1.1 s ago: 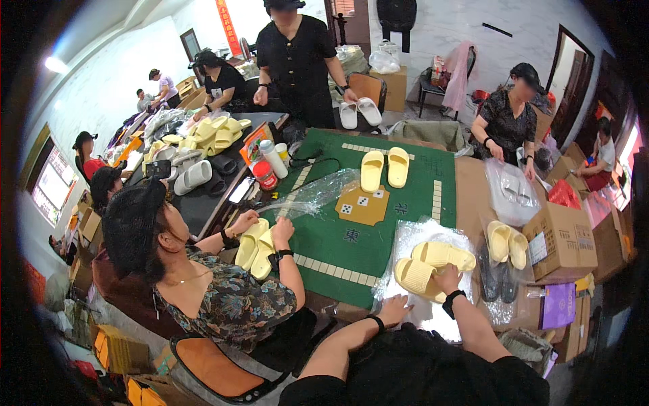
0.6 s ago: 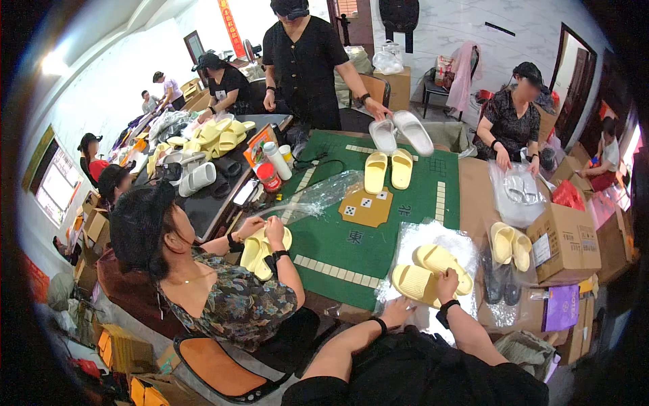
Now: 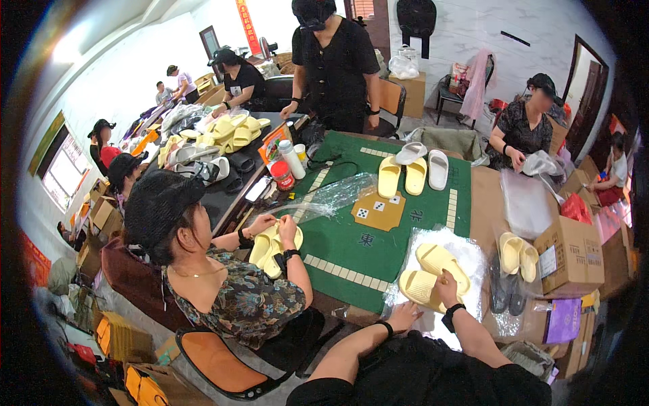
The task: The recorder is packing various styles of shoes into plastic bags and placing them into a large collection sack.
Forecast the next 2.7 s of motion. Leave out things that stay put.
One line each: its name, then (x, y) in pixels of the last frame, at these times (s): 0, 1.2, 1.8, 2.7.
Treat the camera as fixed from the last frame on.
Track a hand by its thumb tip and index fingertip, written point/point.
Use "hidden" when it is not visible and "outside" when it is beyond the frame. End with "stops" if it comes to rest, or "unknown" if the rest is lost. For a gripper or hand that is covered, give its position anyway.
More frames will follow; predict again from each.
pair of yellow slippers: (433, 277) (460, 327) (460, 339) (446, 343)
left hand: (414, 318)/(423, 310) (415, 324)/(423, 310) (414, 312)/(417, 310) (420, 311)/(433, 301)
right hand: (440, 281)/(440, 278) (468, 325)/(464, 320) (468, 338)/(464, 334) (456, 340)/(452, 336)

